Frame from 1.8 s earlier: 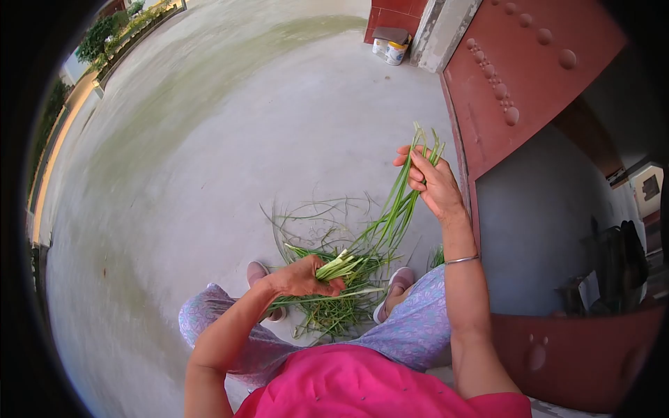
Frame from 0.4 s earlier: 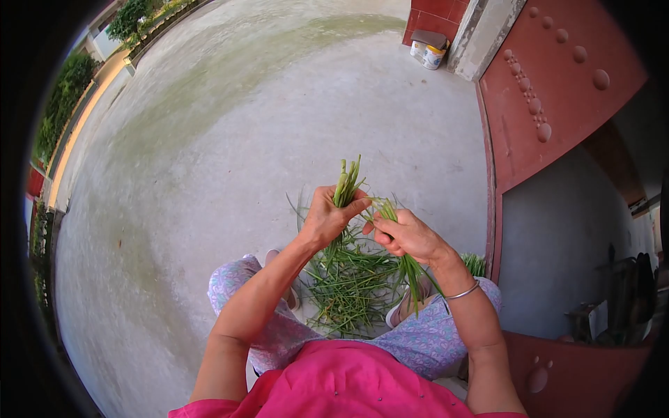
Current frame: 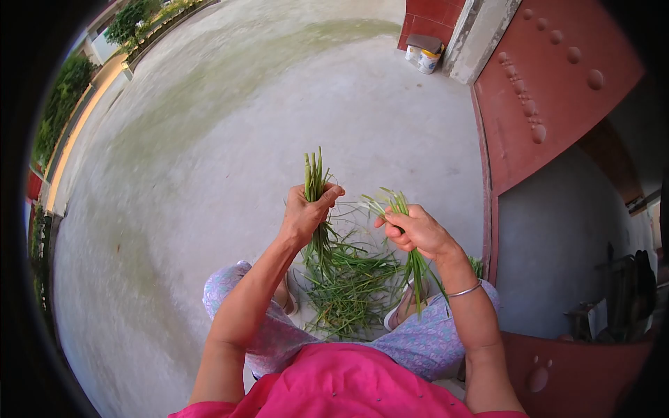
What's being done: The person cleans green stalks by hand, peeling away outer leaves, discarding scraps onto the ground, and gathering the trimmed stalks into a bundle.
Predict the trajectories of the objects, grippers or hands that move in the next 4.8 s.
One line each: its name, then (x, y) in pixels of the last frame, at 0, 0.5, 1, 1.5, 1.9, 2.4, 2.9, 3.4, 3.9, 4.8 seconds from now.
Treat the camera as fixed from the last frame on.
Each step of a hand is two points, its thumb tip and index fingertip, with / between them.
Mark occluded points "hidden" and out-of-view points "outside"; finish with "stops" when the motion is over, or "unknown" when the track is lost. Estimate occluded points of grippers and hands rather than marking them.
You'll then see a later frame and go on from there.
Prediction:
bunch of thick green stalks: (317, 207) (333, 225) (333, 216) (332, 216) (321, 210) (332, 220) (326, 217) (333, 223) (308, 212) (349, 232)
bunch of trimmed leafy green stalks: (410, 240) (420, 230) (394, 247) (389, 235) (398, 230) (409, 238) (411, 235) (415, 239) (418, 233) (437, 228)
left hand: (341, 190)/(343, 198) (364, 226)/(363, 226) (363, 215)/(361, 217) (358, 218)/(354, 219) (348, 208)/(343, 210) (363, 223)/(356, 225) (351, 213)/(349, 217) (359, 225)/(355, 229) (334, 199)/(332, 205) (373, 233)/(377, 229)
right hand: (388, 212)/(380, 225) (402, 198)/(392, 212) (371, 224)/(368, 227) (380, 222)/(383, 218) (390, 217)/(391, 214) (383, 223)/(383, 220) (386, 221)/(386, 219) (382, 224)/(383, 222) (392, 217)/(398, 211) (430, 183)/(420, 192)

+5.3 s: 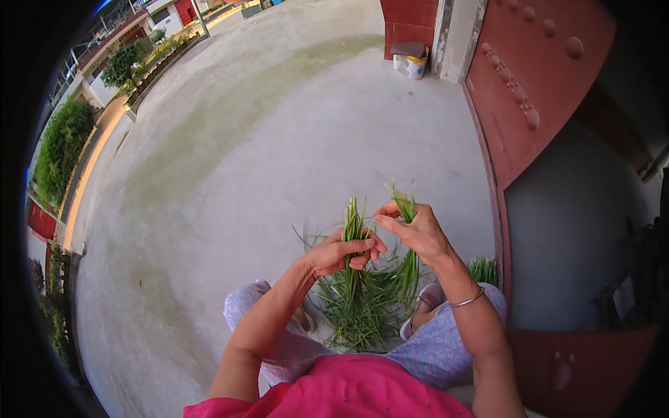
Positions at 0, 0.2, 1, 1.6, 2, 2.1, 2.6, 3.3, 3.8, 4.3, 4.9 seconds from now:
bunch of thick green stalks: (353, 245) (352, 244) (337, 242) (334, 238) (326, 236) (323, 234) (314, 231) (323, 237) (326, 245) (320, 245) (336, 250)
bunch of trimmed leafy green stalks: (411, 238) (410, 242) (425, 227) (408, 238) (406, 237) (407, 237) (414, 242) (392, 249) (413, 227) (451, 213) (452, 209)
left hand: (374, 242)/(383, 249) (372, 242)/(382, 252) (348, 221)/(360, 232) (363, 239)/(362, 240) (353, 238)/(353, 240) (351, 237)/(351, 239) (340, 231)/(340, 232) (349, 234)/(348, 236) (354, 246)/(358, 246) (347, 245)/(348, 245) (365, 252)/(362, 252)
right hand: (382, 217)/(380, 216) (379, 224)/(378, 225) (402, 203)/(402, 207) (380, 214)/(383, 216) (376, 218)/(379, 219) (377, 218)/(380, 218) (384, 226)/(388, 227) (369, 230)/(365, 230) (423, 180)/(414, 187) (474, 169)/(466, 172) (484, 172)/(477, 173)

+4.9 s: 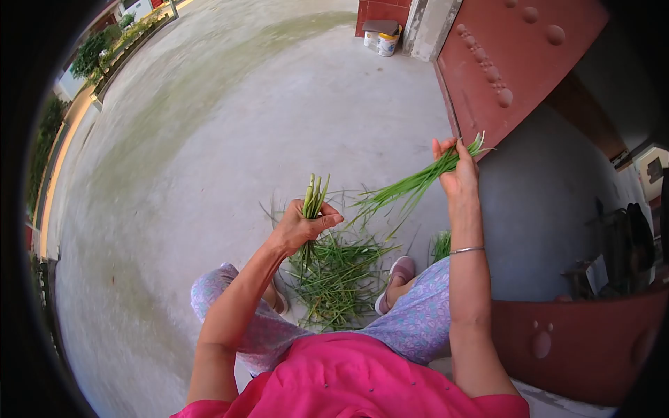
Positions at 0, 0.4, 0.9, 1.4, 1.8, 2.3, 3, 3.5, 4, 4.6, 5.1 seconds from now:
bunch of thick green stalks: (309, 217) (338, 221) (312, 211) (310, 216) (313, 219) (299, 212) (310, 218) (309, 218) (304, 211) (291, 208) (298, 211)
bunch of trimmed leafy green stalks: (426, 176) (410, 174) (417, 172) (415, 177) (405, 179) (447, 173) (387, 188) (362, 201) (366, 198) (377, 196) (364, 205)
left hand: (340, 218)/(337, 219) (360, 233)/(358, 232) (340, 213)/(337, 220) (344, 220)/(340, 220) (343, 225)/(341, 223) (328, 212)/(325, 216) (337, 219)/(341, 217) (332, 208)/(341, 219) (323, 198)/(332, 208) (306, 186)/(314, 194) (317, 195)/(326, 204)
right hand: (458, 140)/(452, 140) (441, 137)/(433, 136) (452, 133)/(447, 132) (442, 128)/(437, 129) (428, 129)/(424, 131) (479, 127)/(480, 127) (371, 160)/(372, 165) (335, 184)/(337, 187) (339, 182)/(342, 186) (357, 174)/(356, 178) (337, 186)/(332, 186)

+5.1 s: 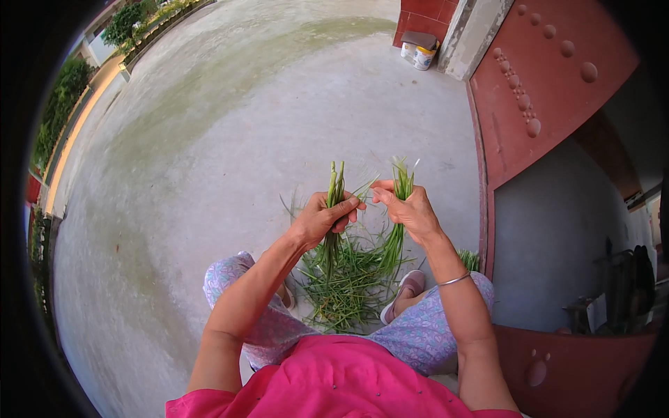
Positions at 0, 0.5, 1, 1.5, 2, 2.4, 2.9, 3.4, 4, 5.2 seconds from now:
bunch of thick green stalks: (333, 211) (334, 213) (321, 204) (311, 202) (324, 205) (351, 224) (341, 218) (340, 220) (353, 230) (348, 219)
bunch of trimmed leafy green stalks: (399, 214) (436, 193) (471, 189) (479, 193) (474, 200) (453, 200) (437, 199) (472, 197) (458, 198) (451, 194)
left hand: (356, 198)/(362, 208) (359, 210)/(362, 219) (343, 193)/(346, 203) (326, 176)/(331, 184) (343, 188)/(347, 198) (381, 227)/(378, 229) (369, 218)/(365, 223) (370, 219)/(366, 225) (380, 235)/(379, 238) (372, 226)/(370, 229)
right hand: (376, 193)/(370, 192) (469, 151)/(456, 153) (511, 161)/(505, 158) (516, 165)/(517, 165) (512, 162)/(513, 162) (487, 157)/(485, 156) (474, 156)/(472, 157) (514, 163)/(514, 164) (498, 160)/(499, 160) (477, 147)/(470, 138)

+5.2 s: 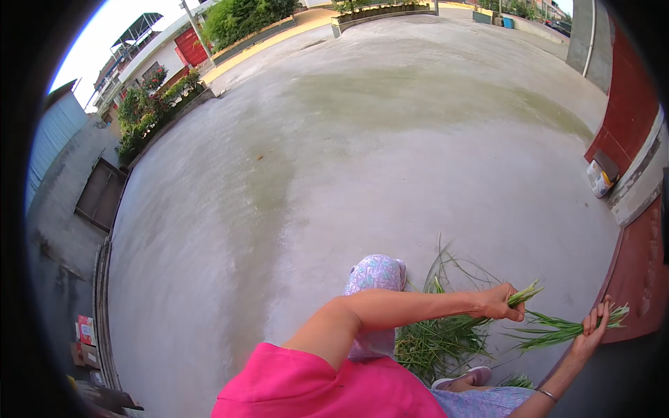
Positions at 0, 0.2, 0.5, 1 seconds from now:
bunch of trimmed leafy green stalks: (570, 330) (566, 323) (553, 314) (529, 305)
left hand: (520, 319)/(516, 321) (516, 320)/(516, 321) (514, 317)/(513, 318) (510, 308)/(510, 309)
right hand: (608, 306)/(608, 296) (600, 297)/(600, 285) (583, 285)/(574, 279) (523, 288)/(527, 274)

